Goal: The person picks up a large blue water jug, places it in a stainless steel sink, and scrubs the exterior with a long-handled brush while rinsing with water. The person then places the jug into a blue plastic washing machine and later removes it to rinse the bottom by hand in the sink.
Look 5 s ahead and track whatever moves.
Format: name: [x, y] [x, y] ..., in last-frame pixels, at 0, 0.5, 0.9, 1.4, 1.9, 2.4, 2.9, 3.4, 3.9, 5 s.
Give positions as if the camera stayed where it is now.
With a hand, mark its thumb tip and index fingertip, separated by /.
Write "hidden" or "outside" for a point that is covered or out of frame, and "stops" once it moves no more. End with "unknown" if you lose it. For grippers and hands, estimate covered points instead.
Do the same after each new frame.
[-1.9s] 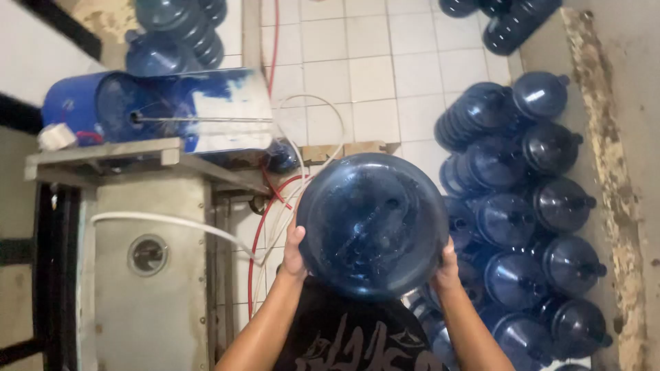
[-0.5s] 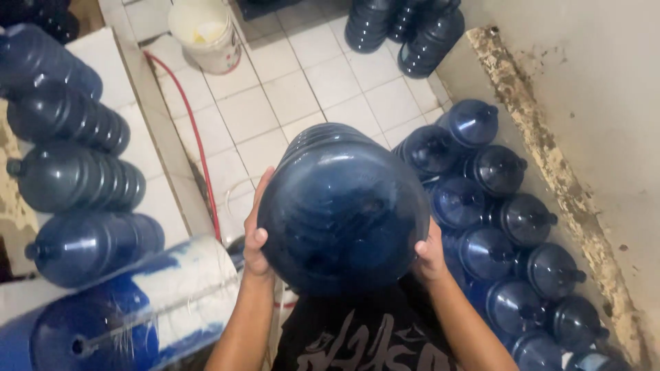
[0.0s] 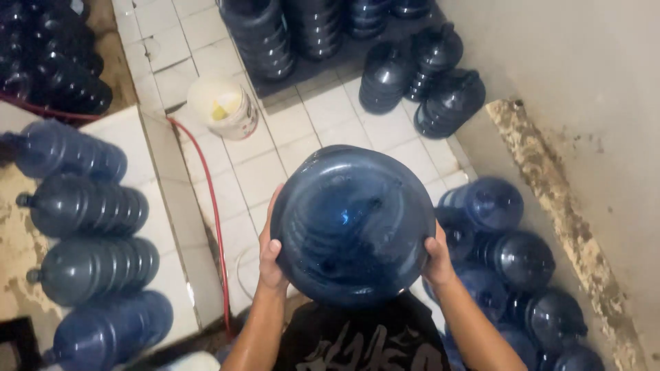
large blue water jug: [354, 225] [387, 178] [358, 135] [391, 158] [407, 162] [403, 156] [389, 149] [393, 141] [399, 138] [399, 138]
left hand: [276, 241]/[284, 188] [316, 67]/[323, 60] outside outside outside/[430, 24] [395, 66]/[393, 76] [378, 75]/[374, 84] [382, 63]/[379, 74] [436, 47]/[431, 53] [491, 251]/[483, 251]
right hand: [431, 239]/[410, 209] [418, 83]/[402, 83] [458, 51]/[448, 53] [437, 112]/[425, 111] [504, 135]/[506, 138] [445, 69]/[479, 66] [410, 98]/[419, 101] [413, 89]/[429, 94] [429, 83]/[435, 89] [425, 289]/[425, 295]

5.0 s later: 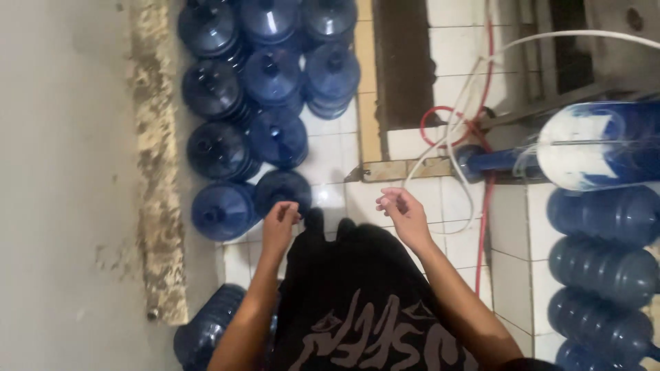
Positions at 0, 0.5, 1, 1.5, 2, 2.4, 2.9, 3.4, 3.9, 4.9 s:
left hand: [294, 204]/[298, 204] [401, 44]/[401, 45] outside outside outside outside outside outside outside outside
right hand: [386, 201]/[385, 193] [500, 84]/[495, 80] outside outside outside outside outside outside outside outside

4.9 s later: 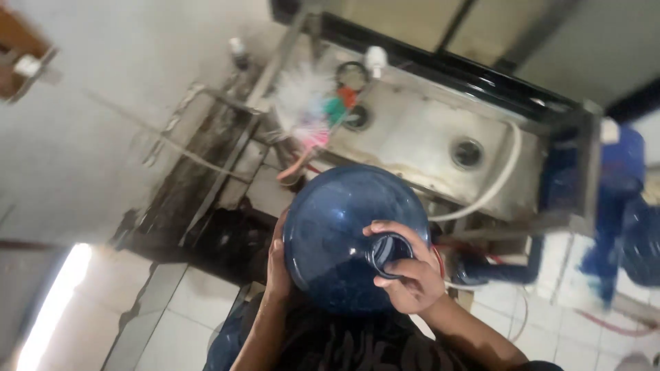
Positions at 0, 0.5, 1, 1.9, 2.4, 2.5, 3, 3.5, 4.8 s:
large blue water jug with light blue label: [356, 239] [429, 297] [472, 328] [395, 139] [385, 145] [381, 148] [382, 142] [396, 125] [388, 126]
white water hose: [500, 183] [500, 183] [500, 183] [500, 183] [503, 173] [505, 170] [538, 137] [497, 192] [476, 163]
left hand: [277, 237]/[293, 205] [331, 230]/[340, 221] [403, 238]/[411, 251] [376, 99]/[349, 96] [376, 101]/[346, 100] [374, 103]/[345, 104] [376, 98]/[348, 99] [380, 84]/[360, 68] [451, 101]/[450, 87]
right hand: [373, 278]/[388, 261] outside outside [500, 147]/[495, 145] [516, 135]/[531, 137] [509, 129]/[528, 129] [539, 128]/[538, 125] [496, 181]/[498, 173] [483, 154]/[483, 145]

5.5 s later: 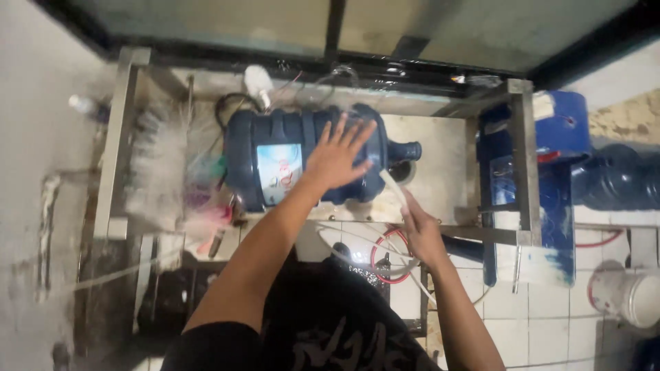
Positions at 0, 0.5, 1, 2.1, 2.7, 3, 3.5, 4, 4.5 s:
white water hose: [410, 214] [431, 222] [448, 205] [325, 202] [304, 207] [312, 201] [376, 209] [391, 178] [380, 200]
left hand: [370, 165]/[371, 126] [399, 174]/[409, 161] [404, 160]/[405, 141] [306, 153]/[277, 130] [255, 138]/[238, 115] [259, 148]/[254, 124] [291, 158]/[263, 123] [255, 145]/[245, 143] [268, 198]/[226, 174]
right hand: [408, 207]/[409, 188] [430, 215]/[434, 200] [447, 205]/[444, 187] [323, 202]/[321, 182] [300, 206]/[300, 184] [307, 196]/[308, 174] [372, 201]/[372, 189] [385, 169]/[391, 153] [373, 192]/[381, 171]

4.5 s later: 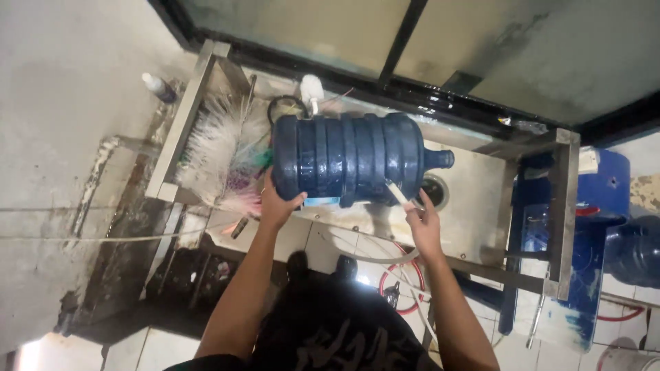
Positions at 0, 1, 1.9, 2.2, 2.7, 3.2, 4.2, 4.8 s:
large blue water jug with light blue label: [351, 160] [351, 170] [356, 171] [359, 173] [355, 170] [339, 167] [364, 193] [362, 189]
white water hose: [412, 213] [347, 218] [306, 225] [298, 216] [291, 230] [349, 215] [423, 219] [425, 218]
left hand: [306, 189]/[273, 159] [299, 185]/[277, 163] [274, 159]/[290, 156] [282, 169]/[294, 177] [276, 164]/[287, 169] [310, 199]/[270, 174] [316, 216]/[280, 204] [310, 162]/[290, 169]
right hand: [407, 205]/[419, 186] [342, 213]/[336, 197] [305, 231]/[301, 207] [298, 219]/[293, 196] [294, 236]/[292, 214] [345, 220]/[346, 198] [419, 217]/[421, 195] [424, 213]/[435, 191]

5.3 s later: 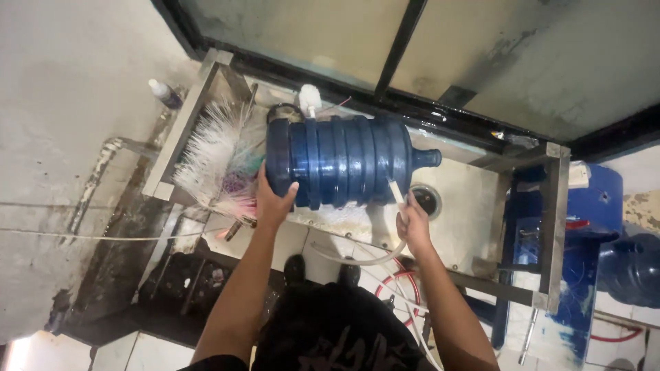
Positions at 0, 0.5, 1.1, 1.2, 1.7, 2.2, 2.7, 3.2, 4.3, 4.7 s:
large blue water jug with light blue label: [342, 162] [346, 166] [348, 159] [348, 161] [347, 161] [346, 170] [344, 182] [345, 166] [342, 170] [344, 173]
white water hose: [404, 213] [403, 213] [384, 218] [395, 213] [387, 209] [437, 223] [425, 216] [402, 218] [417, 212] [416, 223]
left hand: [296, 186]/[264, 162] [302, 156]/[289, 153] [339, 164]/[321, 136] [344, 167]/[326, 141] [350, 153]/[332, 130] [348, 180]/[330, 149] [300, 155]/[292, 159] [299, 182]/[271, 157] [356, 174]/[348, 141] [354, 167]/[351, 140]
right hand: [400, 205]/[405, 187] [401, 207]/[411, 184] [378, 217]/[383, 201] [381, 210]/[381, 203] [382, 202]/[379, 198] [430, 212]/[427, 209] [427, 208]/[418, 213] [398, 211]/[391, 215] [416, 217]/[421, 197] [408, 213]/[410, 198]

